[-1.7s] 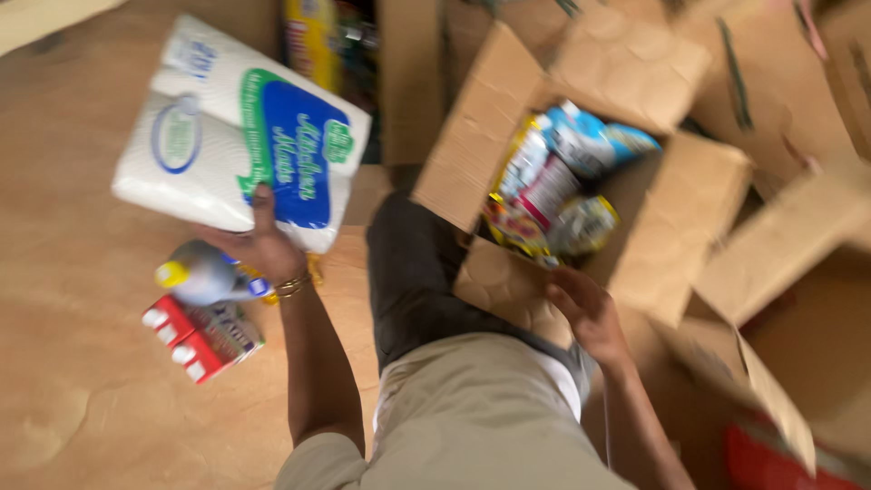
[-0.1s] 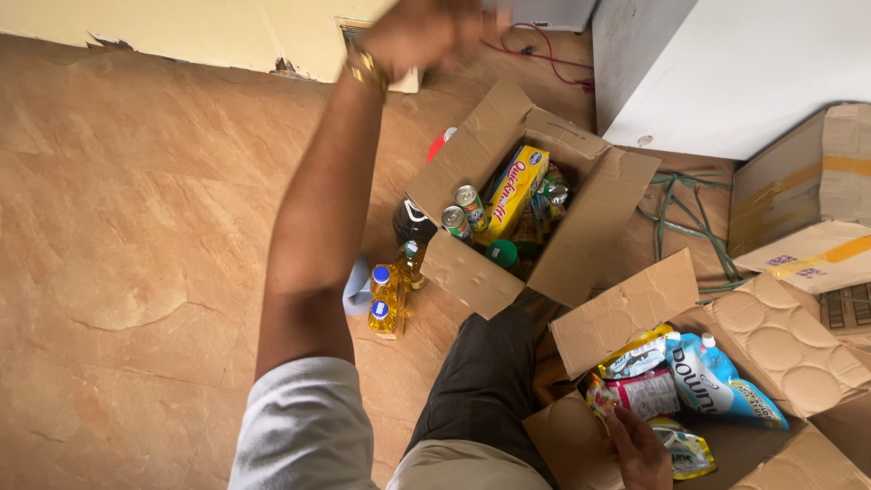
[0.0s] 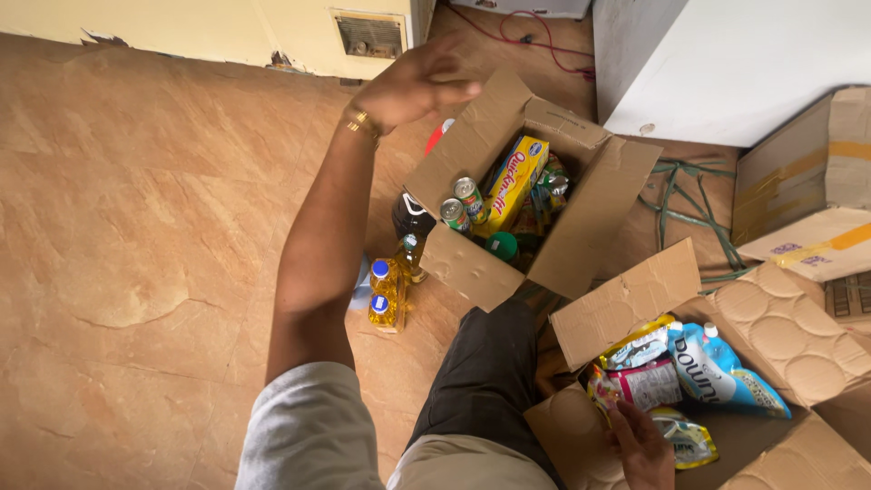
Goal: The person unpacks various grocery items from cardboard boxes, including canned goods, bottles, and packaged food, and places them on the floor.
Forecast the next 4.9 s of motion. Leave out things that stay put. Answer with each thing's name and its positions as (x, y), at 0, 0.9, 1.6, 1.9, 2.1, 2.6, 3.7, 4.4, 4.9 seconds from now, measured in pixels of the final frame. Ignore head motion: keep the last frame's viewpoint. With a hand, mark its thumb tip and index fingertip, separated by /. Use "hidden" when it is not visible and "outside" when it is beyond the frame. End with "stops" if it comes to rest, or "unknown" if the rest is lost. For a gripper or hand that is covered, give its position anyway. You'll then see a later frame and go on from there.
bunch of pink detergent sachets: (645, 385) (645, 385) (645, 385) (645, 385) (645, 385) (648, 377) (607, 350) (599, 361) (614, 345)
cardboard box with circle-dented flaps: (701, 388) (704, 405) (674, 398) (679, 401) (691, 396) (670, 394) (691, 402) stops
left hand: (473, 88)/(453, 35) (317, 240)/(318, 239) (644, 393)/(646, 371) (720, 408)/(720, 384) (658, 422)/(677, 386) (609, 423)/(612, 407) (639, 373)/(633, 352) (626, 390)/(612, 346) (619, 343)/(641, 339)
right hand: (616, 414)/(619, 403) (624, 414)/(630, 406) (649, 443)/(656, 438) (637, 447)/(655, 443) (614, 461)/(660, 445) (644, 385)/(668, 386) (645, 378)/(647, 381) (666, 395)/(675, 392) (751, 459)/(780, 437)

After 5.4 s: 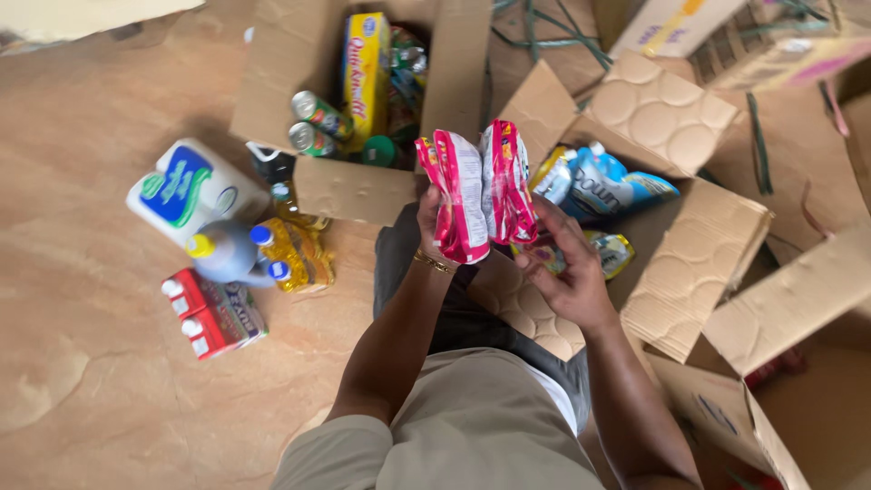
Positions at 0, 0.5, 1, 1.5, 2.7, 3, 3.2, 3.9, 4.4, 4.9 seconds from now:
bunch of pink detergent sachets: (476, 191) (417, 171) (463, 175) (465, 175) (227, 236) (181, 254) (118, 315) (215, 326) (345, 394) (366, 332)
cardboard box with circle-dented flaps: (606, 218) (614, 233) (602, 210) (602, 210) (613, 225) (606, 218) (605, 223) (602, 231) (600, 233) (587, 226)
left hand: (432, 188)/(466, 165) (381, 194)/(405, 163) (412, 189)/(439, 167) (413, 188)/(437, 165) (212, 261)/(235, 202) (164, 297)/(168, 254) (111, 344)/(114, 275) (215, 348)/(207, 307) (344, 379)/(351, 382) (381, 335)/(336, 312)
right hand: (521, 255)/(538, 204) (534, 266)/(539, 243) (476, 301)/(487, 263) (453, 303)/(458, 249) (553, 277)/(558, 268) (555, 275)/(560, 268) (554, 278)/(559, 271) (555, 280)/(559, 275) (559, 284)/(563, 278) (554, 277)/(558, 272)

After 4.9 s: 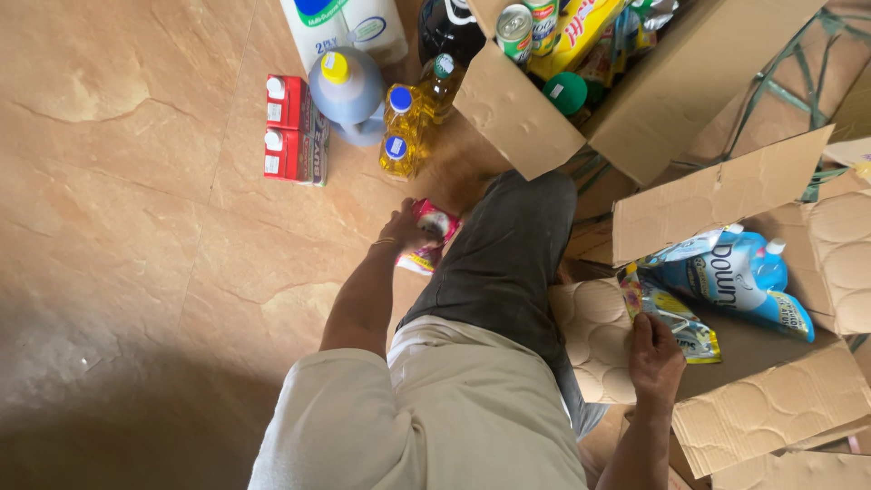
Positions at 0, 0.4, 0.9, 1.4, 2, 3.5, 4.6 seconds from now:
bunch of pink detergent sachets: (429, 235) (484, 176) (499, 166) stops
cardboard box with circle-dented flaps: (721, 299) (731, 300) (754, 314) (785, 319) (753, 317) (760, 319) (781, 324)
blue Downy pouch: (746, 279) (746, 279) (746, 279) (746, 279) (746, 279) (746, 279) (768, 327)
light blue and yellow Surf pouch: (680, 250) (680, 250) (680, 250) (680, 250) (680, 250) (662, 270) (720, 265)
left hand: (440, 248)/(413, 199) (488, 191)/(468, 141) (511, 179)/(501, 161) (660, 326)/(690, 300) (607, 344)/(600, 311) (649, 297)/(654, 274) (750, 337)/(755, 327)
right hand: (644, 317)/(645, 314) (642, 315)/(644, 314) (649, 317)/(653, 318) (634, 334)/(656, 340) (624, 345)/(643, 351) (616, 340)/(640, 343) (630, 337)/(649, 347)

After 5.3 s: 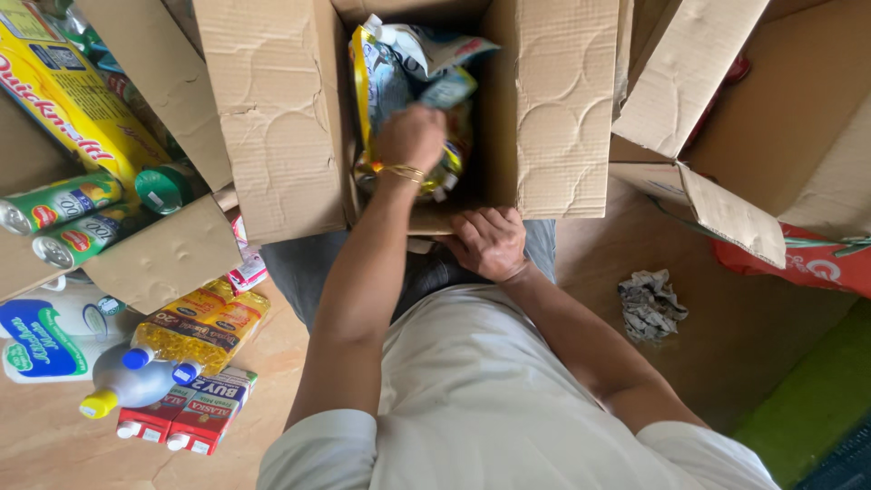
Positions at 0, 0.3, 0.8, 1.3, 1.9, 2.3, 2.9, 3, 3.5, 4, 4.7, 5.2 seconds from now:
cardboard box with circle-dented flaps: (425, 112) (406, 109) (429, 88) (419, 77) (417, 75) (419, 95) (412, 93) (409, 91) (417, 82) (410, 103) (405, 88) (357, 119)
silver and yellow refill pouch: (444, 116) (439, 115) (441, 95) stops
left hand: (438, 118)/(432, 133) (421, 107)/(413, 120) (441, 226)/(415, 195) (422, 210)/(409, 193) (419, 211)/(406, 196) (422, 217)/(408, 204) (421, 214)/(409, 206) (420, 214)/(409, 207) (419, 209)/(408, 202) (388, 223)/(383, 225) (383, 220)/(380, 220) (382, 242)/(363, 219)
right hand: (442, 236)/(453, 219) (446, 228)/(450, 214) (456, 216)/(474, 200) (454, 218)/(474, 198) (455, 220)/(467, 195) (462, 221)/(461, 191) (460, 215)/(469, 200) (459, 215)/(467, 199) (461, 207)/(462, 192) (435, 216)/(442, 199) (431, 209)/(430, 176) (407, 220)/(398, 190)

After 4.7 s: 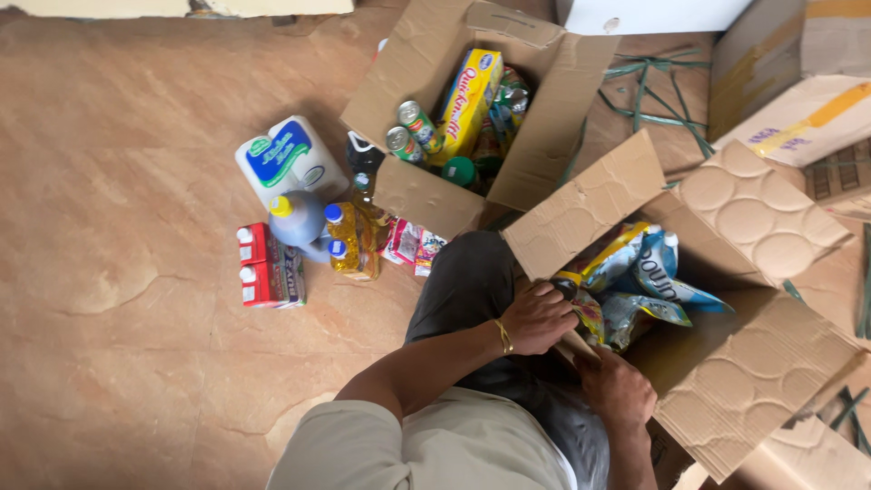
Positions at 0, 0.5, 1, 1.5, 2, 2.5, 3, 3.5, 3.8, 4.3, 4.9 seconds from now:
cardboard box with circle-dented flaps: (660, 297) (630, 279) (604, 281) (605, 283) (608, 280) (607, 282) (604, 285) (610, 284) (611, 287) (613, 292) (617, 299)
left hand: (559, 331)/(560, 329) (549, 339)/(562, 316) (460, 328)/(455, 307) (465, 329)/(459, 303) (472, 320)/(458, 296) (465, 313)/(453, 297) (461, 309)/(451, 296) (458, 306)/(449, 296) (458, 306)/(448, 297) stops
right hand: (576, 362)/(595, 347) (559, 348)/(573, 329) (513, 315)/(534, 282) (511, 313)/(529, 282) (512, 309)/(528, 279) (509, 308)/(524, 277) (506, 311)/(521, 279) (505, 310)/(520, 280) (504, 311)/(520, 280) (507, 314)/(523, 283) (509, 315)/(525, 285)

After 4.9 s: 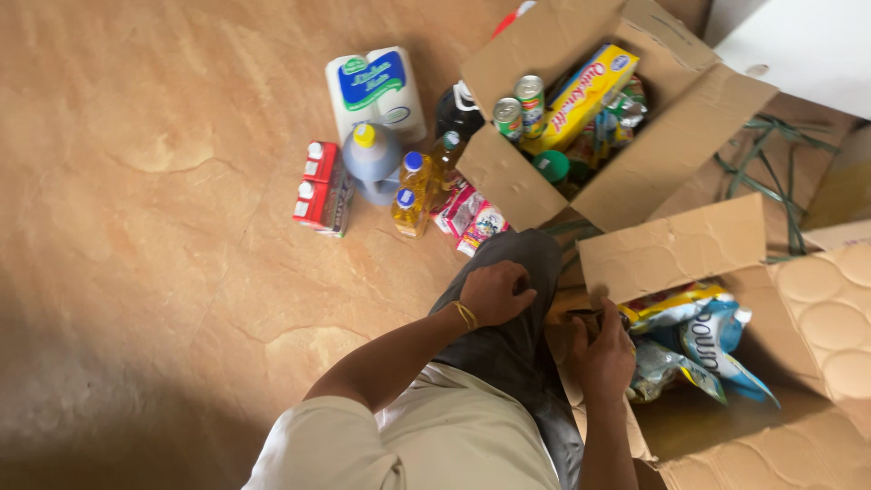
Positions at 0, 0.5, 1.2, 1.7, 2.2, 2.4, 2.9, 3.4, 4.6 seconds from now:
cardboard box with circle-dented flaps: (701, 347) (717, 362) (725, 365) (727, 376) (712, 367) (714, 370) (709, 370) stops
left hand: (532, 294)/(523, 285) (534, 290)/(525, 281) (556, 297)/(549, 281) (626, 378)/(641, 359) (589, 386)/(618, 364) stops
right hand: (576, 318)/(605, 297) (577, 317)/(605, 298) (587, 350)/(623, 334) (604, 410)/(640, 406) (602, 408)/(629, 404) stops

